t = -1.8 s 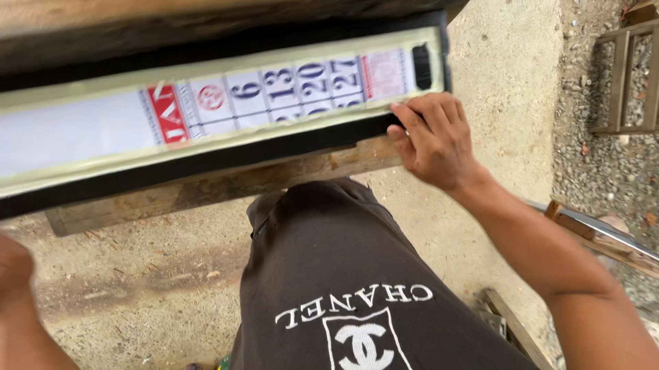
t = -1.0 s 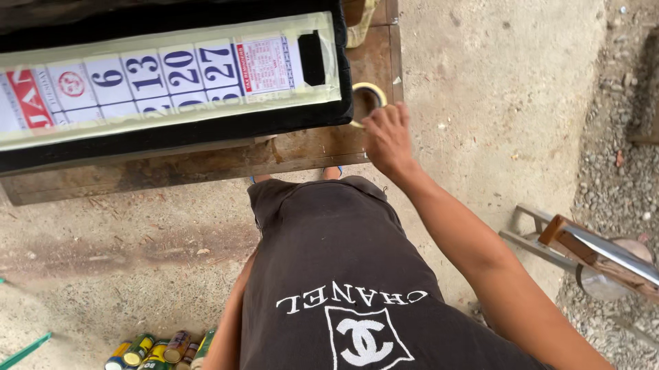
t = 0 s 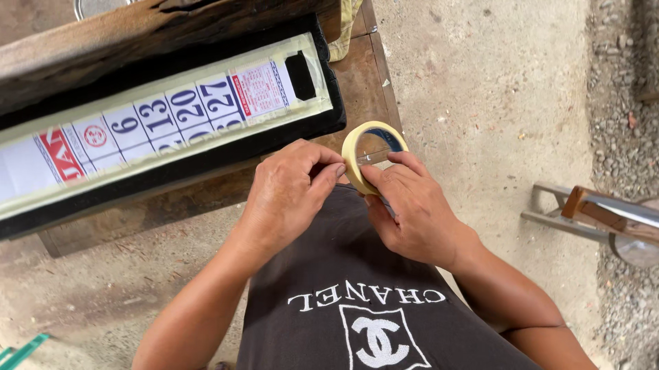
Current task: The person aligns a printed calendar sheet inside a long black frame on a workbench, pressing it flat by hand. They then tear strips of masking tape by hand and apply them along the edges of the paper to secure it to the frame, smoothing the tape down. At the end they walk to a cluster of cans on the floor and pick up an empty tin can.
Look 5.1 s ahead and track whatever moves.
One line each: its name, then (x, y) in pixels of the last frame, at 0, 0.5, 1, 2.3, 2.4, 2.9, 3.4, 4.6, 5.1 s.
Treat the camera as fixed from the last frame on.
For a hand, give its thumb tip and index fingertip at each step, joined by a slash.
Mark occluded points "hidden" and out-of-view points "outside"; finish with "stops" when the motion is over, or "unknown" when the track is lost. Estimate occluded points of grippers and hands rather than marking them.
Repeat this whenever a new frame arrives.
roll of masking tape: (375, 157) (344, 136) (302, 147) (366, 109) (366, 113) (382, 128) (348, 124) hidden (340, 116)
torn strip of masking tape: hidden hidden hidden (307, 86) (309, 93) (319, 102) (268, 83) (304, 77) (289, 93)
left hand: (339, 167)/(337, 162) (312, 140)/(312, 130) (267, 134)/(262, 133) (287, 85)/outside (304, 95)/(338, 36) (340, 106)/(346, 106) (280, 54)/(289, 83) (296, 52)/(304, 39) (286, 61)/(294, 48)
right hand: (371, 201)/(361, 168) (333, 170)/(335, 146) (272, 164)/(288, 163) (317, 144)/(338, 143) (318, 138)/(343, 137) (316, 130)/(337, 138) (331, 132)/(333, 128) (316, 101)/(317, 107) (306, 112)/(308, 125)

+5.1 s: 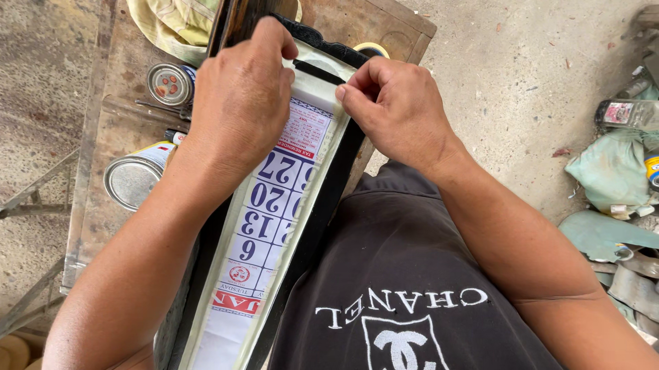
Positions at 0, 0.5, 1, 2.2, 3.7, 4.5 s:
roll of masking tape: (370, 58) (370, 58) (370, 58) hidden (376, 61) (488, 58)
left hand: (287, 68)/(283, 49) (287, 65)/(285, 54) (265, 78)/(267, 59) (310, 114)/(283, 70) (309, 90)/(268, 71) (502, 93)/(501, 73)
right hand: (342, 89)/(352, 96) (344, 93)/(351, 101) (340, 101)/(365, 101) (329, 135)/(309, 78) (367, 83)/(365, 70) (500, 98)/(482, 56)

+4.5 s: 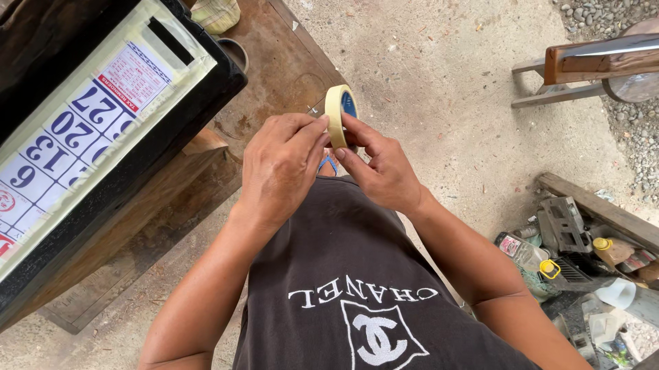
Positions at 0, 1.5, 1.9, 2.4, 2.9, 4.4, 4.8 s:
roll of masking tape: (341, 116) (223, 127) (218, 108) (230, 81) (266, 67) hidden hidden
torn strip of masking tape: hidden (167, 108) (150, 69) (141, 43) (185, 49) (137, 17) outside
left hand: (325, 140)/(324, 121) (154, 100)/(158, 101) (117, 37)/(125, 42) (95, 14)/outside (168, 42)/(190, 18) (122, 24)/(136, 20) outside
right hand: (340, 153)/(337, 113) (156, 129)/(188, 139) (165, 91)/(196, 125) (167, 84)/(196, 104) (194, 82)/(221, 89) (150, 33)/(154, 2) (161, 6)/(176, 18)

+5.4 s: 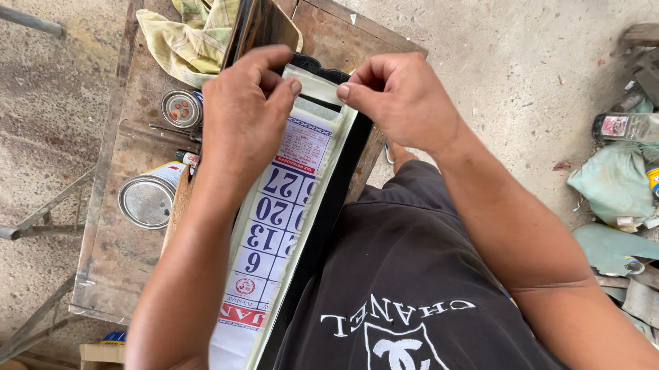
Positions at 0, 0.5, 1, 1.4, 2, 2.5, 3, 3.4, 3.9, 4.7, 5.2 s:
torn strip of masking tape: (317, 87) (318, 93) (320, 99) (318, 101) (312, 97) stops
left hand: (294, 74)/(287, 55) (293, 82)/(286, 68) (296, 87)/(288, 76) (290, 92)/(280, 75) (289, 118)/(265, 82) (310, 122)/(280, 87) (334, 143)/(331, 106) (312, 124)/(308, 97) (299, 119)/(277, 78) (338, 127)/(321, 101) (298, 101)/(281, 69)
right hand: (340, 90)/(349, 95) (341, 99)/(350, 101) (341, 105)/(351, 104) (344, 106)/(361, 103) (307, 134)/(301, 84) (343, 154)/(326, 108) (348, 139)/(342, 105) (345, 137)/(328, 108) (313, 117)/(297, 73) (353, 110)/(327, 81) (318, 88)/(293, 72)

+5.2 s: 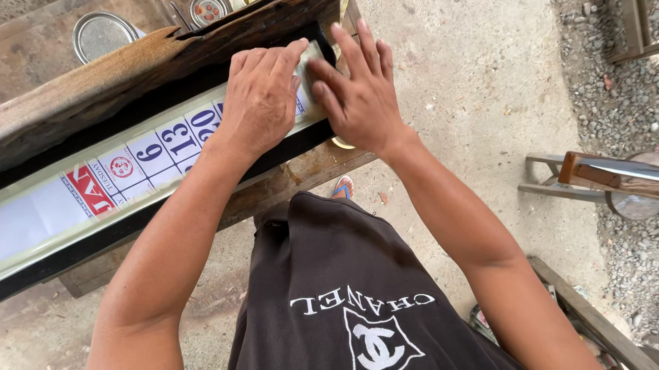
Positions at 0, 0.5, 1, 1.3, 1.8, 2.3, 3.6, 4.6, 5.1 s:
roll of masking tape: (346, 134) (346, 134) (352, 132) (310, 214) (111, 280) (15, 277) outside outside outside
left hand: (297, 78)/(304, 46) (318, 130)/(321, 79) (291, 234)/(278, 208) (248, 317)/(236, 305) outside outside outside outside outside
right hand: (318, 85)/(312, 62) (343, 114)/(341, 78) (324, 149)/(322, 138) (306, 239)/(301, 226) (119, 350)/(83, 345) outside outside outside outside

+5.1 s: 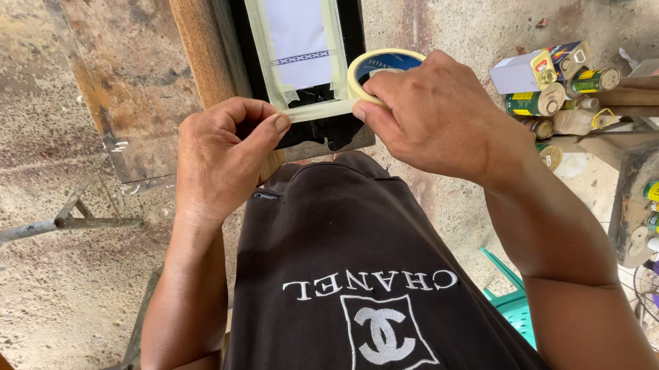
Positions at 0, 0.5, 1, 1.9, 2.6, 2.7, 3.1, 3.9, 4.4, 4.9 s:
roll of masking tape: (389, 82) (428, 44) (476, 80) (328, 127) (322, 153) (322, 153) hidden hidden hidden hidden
torn strip of masking tape: (319, 111) (351, 69) (378, 100) (291, 111) (314, 82) (316, 70) (310, 78) (303, 80) (302, 94) (302, 78)
left hand: (279, 117)/(276, 125) (348, 112)/(336, 8) (398, 119)/(394, 94) (288, 102)/(299, 91) (310, 89)/(303, 68) (296, 75)/(287, 61) (283, 71)/(281, 66) (267, 81)/(270, 74) (261, 85)/(270, 82) (257, 67)/(269, 60)
right hand: (362, 108)/(392, 117) (391, 96)/(396, 89) (414, 117)/(421, 114) (324, 138)/(325, 121) (340, 77)/(351, 81) (346, 69)/(354, 74) (341, 69)/(343, 74) (331, 74)/(344, 75) (330, 84)/(344, 86) (330, 65)/(343, 74)

